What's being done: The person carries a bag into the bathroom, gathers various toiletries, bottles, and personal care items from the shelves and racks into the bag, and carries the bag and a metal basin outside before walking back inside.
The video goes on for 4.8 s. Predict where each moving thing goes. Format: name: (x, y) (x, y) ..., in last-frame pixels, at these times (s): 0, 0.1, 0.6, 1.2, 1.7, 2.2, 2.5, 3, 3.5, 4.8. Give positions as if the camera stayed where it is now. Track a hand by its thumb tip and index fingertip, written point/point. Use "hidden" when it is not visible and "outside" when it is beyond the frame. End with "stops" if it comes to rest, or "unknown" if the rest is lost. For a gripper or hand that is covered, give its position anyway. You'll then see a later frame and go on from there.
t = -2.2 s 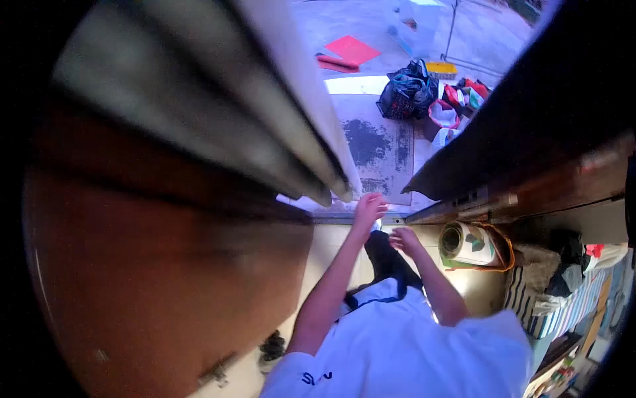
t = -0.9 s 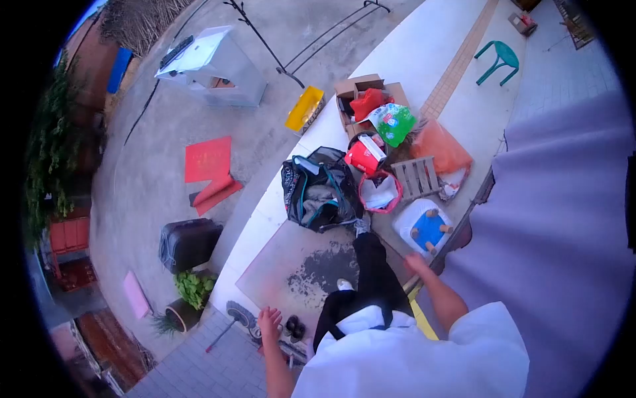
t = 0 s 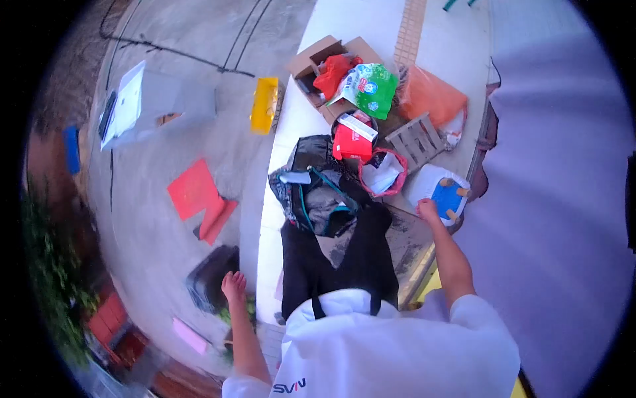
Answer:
yellow tote bag: (265, 104) (265, 104) (265, 104) (265, 104) (265, 104) (265, 104) (267, 102) (223, 137) (369, 262) (543, 331)
left hand: (230, 271)/(231, 270) (226, 243)/(227, 241) (249, 209)/(252, 208) (284, 145)/(286, 144) (281, 133)/(285, 133) (272, 128)/(276, 130) (263, 130)/(267, 131) (203, 177)/(204, 174) (312, 287)/(311, 279) (542, 322)/(541, 321)
right hand: (417, 201)/(416, 202) (409, 204)/(407, 205) (350, 197)/(348, 199) (306, 85)/(306, 78) (323, 58)/(325, 66) (323, 65)/(325, 70) (308, 119)/(316, 111) (327, 225)/(333, 214) (426, 331)/(432, 327) (536, 331)/(534, 327)

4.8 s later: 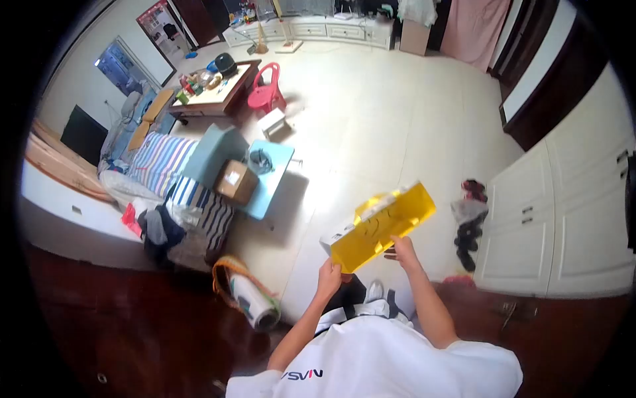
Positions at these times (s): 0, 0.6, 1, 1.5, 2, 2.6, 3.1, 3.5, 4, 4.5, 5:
yellow tote bag: (380, 229) (440, 102) (398, 56) (296, 14) (246, 23) (212, 22) (176, 39) (158, 54) (139, 70) (125, 83) (120, 90)
left hand: (338, 262)/(344, 259) (319, 101)/(319, 108) (282, 106)/(284, 108) (272, 71)/(273, 73) (236, 38)/(236, 40) (198, 44)/(197, 45) (173, 42)/(170, 45) (155, 57)/(155, 60) (136, 73)/(135, 74) (124, 85)/(123, 86) (118, 93)/(117, 94)
right hand: (392, 234)/(388, 236) (445, 128)/(447, 129) (401, 73)/(403, 75) (306, 17)/(306, 18) (253, 21)/(252, 22) (217, 20)/(217, 21) (180, 34)/(178, 35) (158, 47)/(156, 49) (141, 66)/(140, 66) (126, 75)/(126, 75) (123, 81)/(124, 81)

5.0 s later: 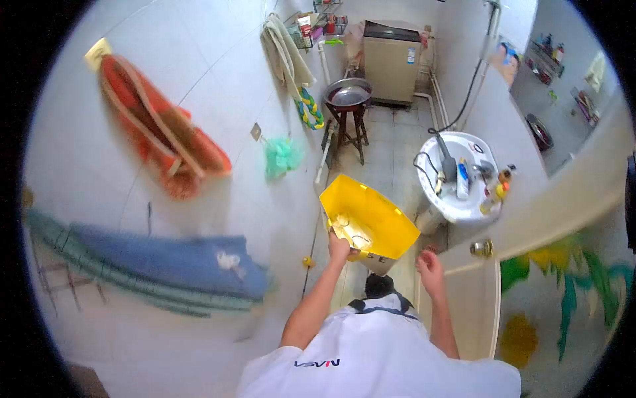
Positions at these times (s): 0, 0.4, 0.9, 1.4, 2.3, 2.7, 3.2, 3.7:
yellow tote bag: (368, 221) (355, 149) (378, 108) (385, 91) (387, 68) (398, 68) (403, 50) (399, 50)
orange plastic cup: hidden hidden outside (310, 0) (385, 14) (399, 24) outside outside
left hand: (344, 241)/(339, 227) (341, 162)/(336, 155) (363, 116)/(361, 115) (369, 97)/(367, 94) (373, 72)/(370, 71) (387, 69)/(386, 71) (395, 51)/(394, 51) (390, 46)/(386, 47)
right hand: (420, 259)/(422, 253) (341, 47)/(339, 45) outside outside (394, 10)/(394, 14) (409, 22)/(407, 25) outside outside

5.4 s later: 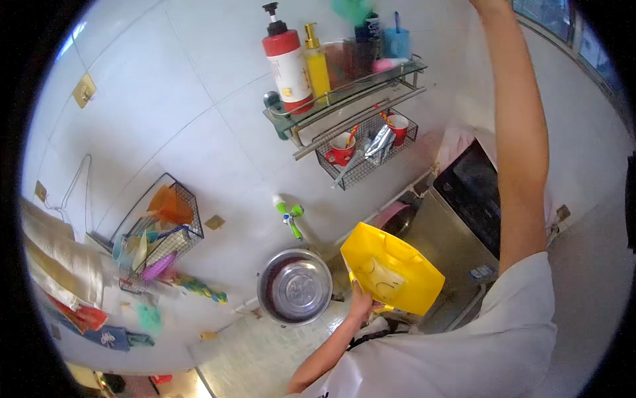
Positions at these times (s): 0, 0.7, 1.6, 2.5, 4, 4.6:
yellow tote bag: (392, 270) (405, 256) (414, 233) (410, 233) (400, 237) (399, 235)
pale green bottle: (354, 10) (411, 232) stops
dark blue Clear shampoo bottle: (369, 42) (369, 42) (370, 34) (450, 16) (360, 30) (360, 35)
left hand: (373, 286)/(369, 279) (385, 279)/(380, 267) (402, 260)/(392, 249) (399, 258)/(390, 250) (391, 262)/(382, 256) (392, 260)/(383, 252)
right hand: outside (394, 49)/(406, 40) (361, 21)/(375, 12) outside (353, 5)/outside (390, 64)/(380, 50)

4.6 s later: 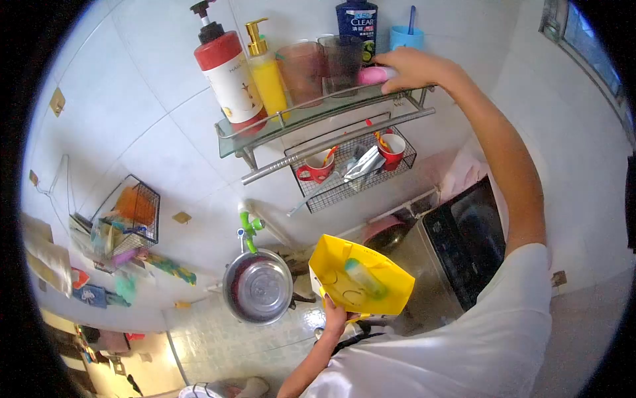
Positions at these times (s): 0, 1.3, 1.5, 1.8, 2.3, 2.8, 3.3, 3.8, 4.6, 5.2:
white and pink ABC bottle: (381, 75) (421, 52) (419, 53) (414, 111) (405, 162) (412, 166) (415, 164) (417, 162) (398, 47) (378, 58)
right hand: (386, 87)/(379, 65) (439, 45)/(430, 51) (438, 47)/(426, 51) (416, 98)/(406, 94) (425, 162)/(416, 143) (438, 157)/(420, 146) (435, 157)/(426, 149) (437, 152)/(427, 144) (419, 31)/(413, 16) (384, 43)/(374, 22)

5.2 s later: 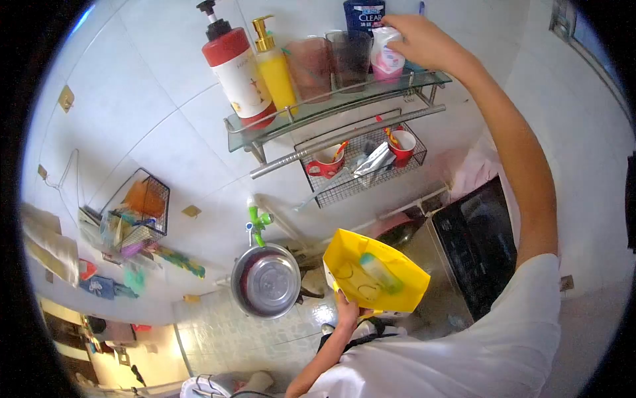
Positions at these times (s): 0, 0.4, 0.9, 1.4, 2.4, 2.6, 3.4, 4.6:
yellow tote bag: (375, 272) (374, 271) (372, 272) (373, 273) (370, 278) (370, 271) (366, 263) (355, 267)
pair of translucent cups with toothbrush: (330, 65) (324, 66) (326, 44) (382, 27) (374, 292) stops
left hand: (355, 297)/(351, 287) (357, 293)/(351, 285) (352, 296)/(346, 286) (352, 293)/(346, 283) (343, 304)/(340, 290) (343, 300)/(340, 287) (350, 292)/(347, 281) (341, 299)/(337, 287)
right hand: (393, 39)/(382, 18) (330, 60)/(320, 41) (327, 33)/(328, 28) outside (432, 259)/(437, 247) (453, 241)/(457, 229) (424, 21)/(424, 4) (295, 45)/(309, 35)

